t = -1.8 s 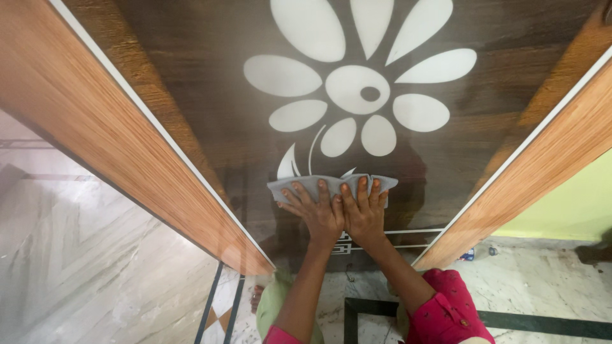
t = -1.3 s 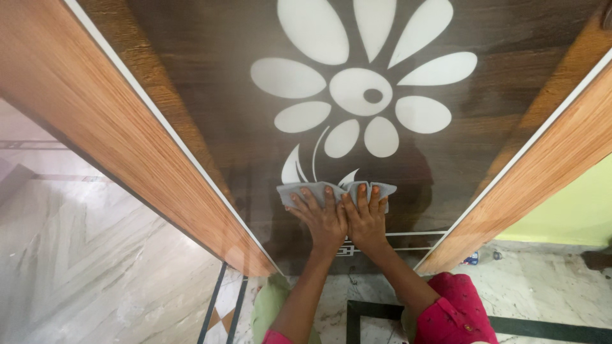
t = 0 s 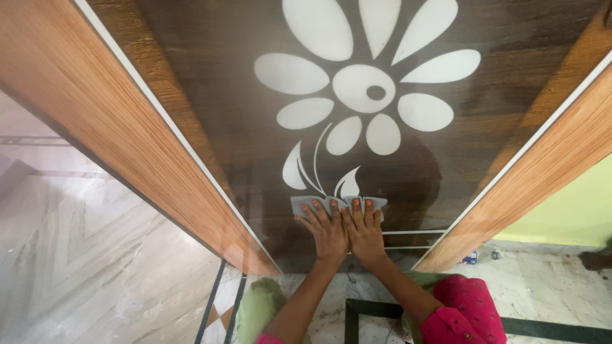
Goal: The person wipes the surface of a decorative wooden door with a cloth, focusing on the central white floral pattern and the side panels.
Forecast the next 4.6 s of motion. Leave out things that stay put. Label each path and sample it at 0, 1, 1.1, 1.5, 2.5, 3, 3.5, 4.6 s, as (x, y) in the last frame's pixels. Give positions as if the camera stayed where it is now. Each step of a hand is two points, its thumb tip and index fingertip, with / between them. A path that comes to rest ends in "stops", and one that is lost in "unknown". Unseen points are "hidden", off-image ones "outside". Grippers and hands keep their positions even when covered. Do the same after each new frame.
gray cleaning cloth: (339, 204) (323, 189) (319, 187) (308, 183) (230, 146) (391, 116) (476, 151) (304, 196)
left hand: (343, 217)/(332, 200) (327, 203)/(324, 186) (324, 202)/(322, 185) (313, 197)/(309, 180) (231, 194)/(213, 175) (263, 187)/(224, 172) (266, 184)/(226, 172) (259, 186)/(219, 179)
right hand: (347, 226)/(346, 206) (319, 209)/(332, 193) (316, 208)/(329, 192) (305, 201)/(319, 187) (225, 170)/(211, 154) (382, 121)/(390, 97) (483, 152)/(496, 150) (306, 204)/(298, 186)

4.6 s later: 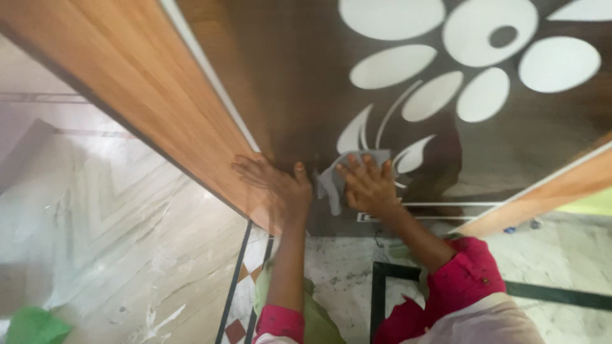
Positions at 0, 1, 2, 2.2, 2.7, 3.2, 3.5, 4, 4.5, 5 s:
gray cleaning cloth: (346, 172) (502, 200) (381, 184) (394, 188) (398, 210) (384, 209) (382, 202) (380, 196) stops
left hand: (299, 161)/(253, 153) (289, 172)/(248, 161) (334, 191)/(320, 173) (384, 210)/(373, 187) (375, 212)/(368, 213) (355, 208)/(347, 199) (345, 200)/(339, 192) (340, 187)/(328, 188) (343, 183)/(331, 184) (347, 185)/(336, 188)
right hand: (347, 181)/(340, 161) (484, 201)/(555, 193) (381, 193)/(401, 159) (385, 201)/(391, 167) (417, 207)/(425, 185) (418, 206)/(415, 193) (414, 198)/(408, 193) (412, 197)/(409, 188) (412, 196)/(410, 185) (409, 200)/(408, 186)

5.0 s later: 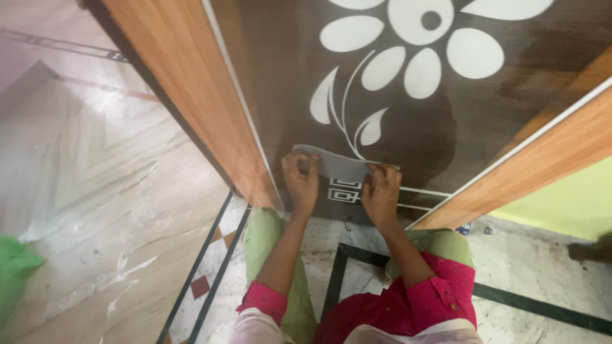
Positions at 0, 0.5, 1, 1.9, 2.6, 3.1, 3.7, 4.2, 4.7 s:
gray cleaning cloth: (342, 166) (345, 167) (350, 157) (356, 144) (362, 137) (352, 152) (351, 180) (348, 173) (351, 145)
left hand: (316, 156)/(306, 157) (349, 181)/(317, 154) (346, 170)/(319, 145) (345, 157)/(324, 134) (355, 152)/(341, 131) (352, 168)/(342, 150) (346, 207)/(343, 186) (344, 194)/(341, 172) (345, 158)/(334, 135)
right hand: (369, 178)/(369, 165) (365, 185)/(367, 166) (366, 174)/(374, 154) (379, 158)/(383, 151) (374, 151)/(378, 135) (356, 166)/(361, 151) (351, 207)/(355, 183) (355, 195)/(354, 172) (357, 164)/(372, 141)

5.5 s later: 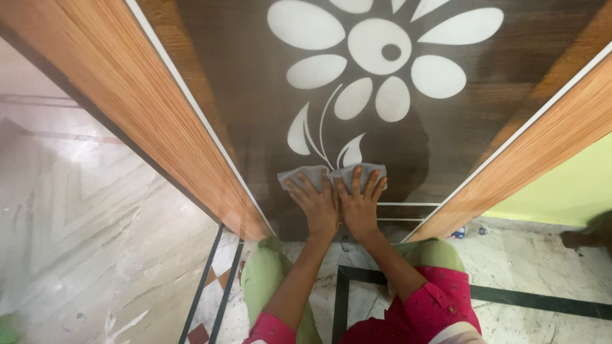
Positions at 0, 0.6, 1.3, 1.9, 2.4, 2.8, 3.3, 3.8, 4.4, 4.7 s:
gray cleaning cloth: (332, 177) (328, 196) (333, 166) (337, 167) (359, 178) (380, 193) (402, 189) (385, 170) (312, 161) (276, 164)
left hand: (333, 191)/(323, 171) (336, 220)/(328, 193) (332, 183)/(319, 161) (341, 181)/(330, 163) (365, 199)/(360, 178) (386, 220)/(384, 193) (399, 213)/(407, 191) (375, 189)/(380, 171) (316, 176)/(296, 155) (286, 175)/(256, 159)
right hand: (341, 193)/(338, 177) (341, 227)/(340, 199) (342, 184)/(358, 161) (345, 184)/(344, 165) (370, 204)/(371, 180) (390, 220)/(396, 195) (402, 212)/(413, 189) (384, 183)/(413, 163) (326, 186)/(329, 163) (311, 193)/(294, 169)

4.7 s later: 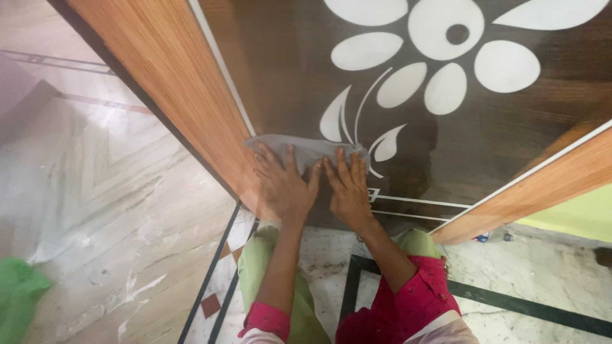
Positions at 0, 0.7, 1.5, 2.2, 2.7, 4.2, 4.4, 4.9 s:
gray cleaning cloth: (308, 152) (306, 189) (367, 184) (407, 142) (594, 158) (411, 158) (453, 145) outside
left hand: (317, 164)/(287, 145) (319, 195)/(292, 189) (380, 202)/(368, 182) (379, 192)/(372, 174) (372, 176)/(354, 156) stops
right hand: (340, 185)/(326, 158) (334, 215)/(326, 199) (384, 211)/(390, 188) (401, 160)/(416, 133) (576, 166)/outside (393, 172)/(399, 153) (424, 161)/(449, 136) (589, 169)/outside

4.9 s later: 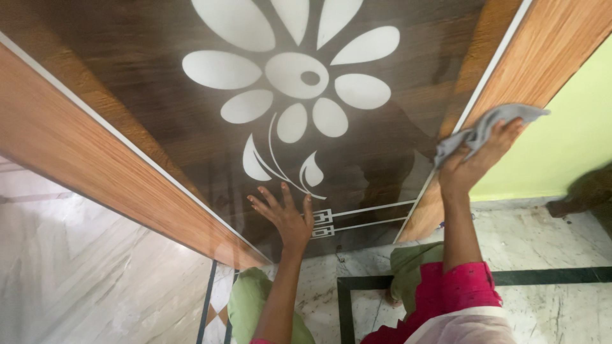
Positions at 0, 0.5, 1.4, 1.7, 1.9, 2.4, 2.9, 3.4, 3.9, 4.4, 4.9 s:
gray cleaning cloth: (486, 127) (461, 151) (313, 160) (394, 110) (465, 103) (490, 152) (427, 173) (328, 187) (340, 213) (390, 206) (435, 186)
right hand: (472, 143)/(507, 120) (443, 158)/(476, 147) (315, 175)/(301, 165) (383, 133)/(392, 108) (449, 120)/(476, 99) (479, 159)/(507, 152) (416, 182)/(428, 174) (322, 199)/(330, 182) (336, 214)/(337, 204) (387, 203)/(393, 196) (437, 179)/(441, 179)

